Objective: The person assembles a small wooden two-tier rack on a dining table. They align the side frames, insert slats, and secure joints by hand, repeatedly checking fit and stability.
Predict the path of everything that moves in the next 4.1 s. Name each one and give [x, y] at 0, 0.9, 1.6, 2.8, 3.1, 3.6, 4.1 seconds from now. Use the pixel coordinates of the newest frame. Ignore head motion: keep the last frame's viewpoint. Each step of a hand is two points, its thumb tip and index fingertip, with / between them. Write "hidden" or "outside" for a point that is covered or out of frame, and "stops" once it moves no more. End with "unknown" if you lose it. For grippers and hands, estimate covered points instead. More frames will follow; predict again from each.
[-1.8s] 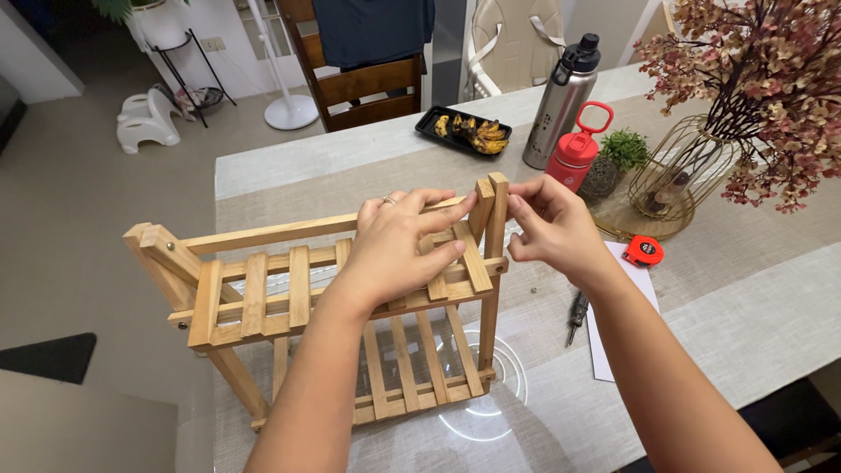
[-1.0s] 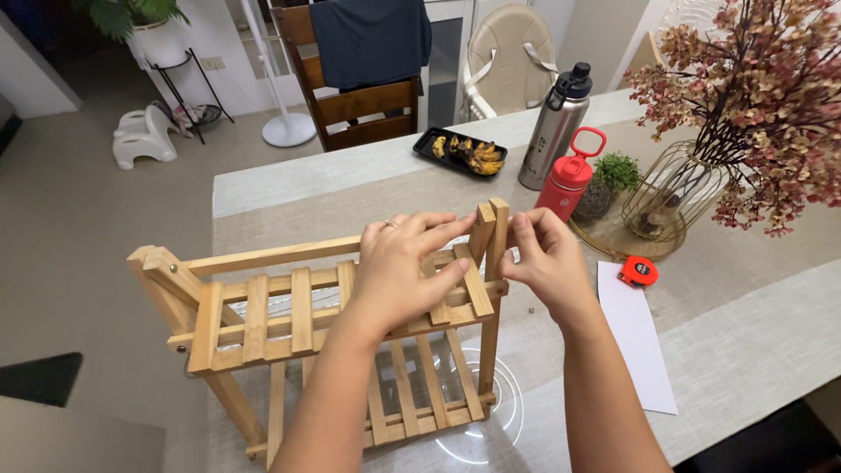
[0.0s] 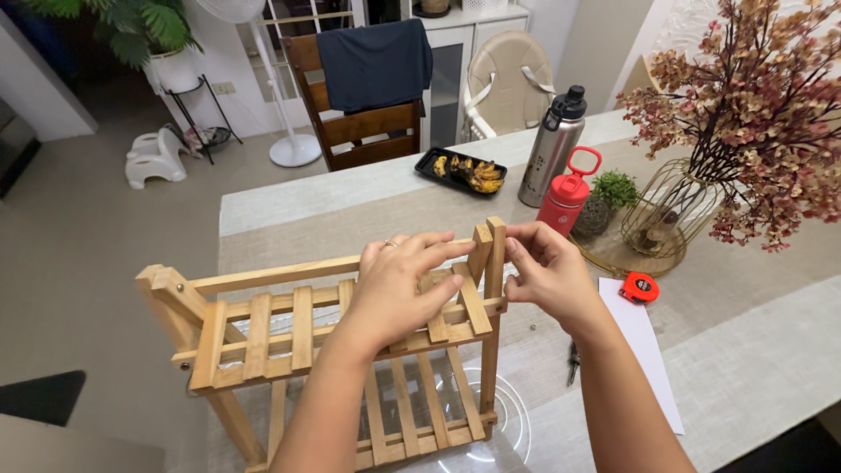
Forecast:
right hand: [506, 241]/[500, 238] [494, 262]/[498, 239] [496, 261]/[497, 244] [510, 256]/[509, 244] [507, 241]/[504, 244] stops

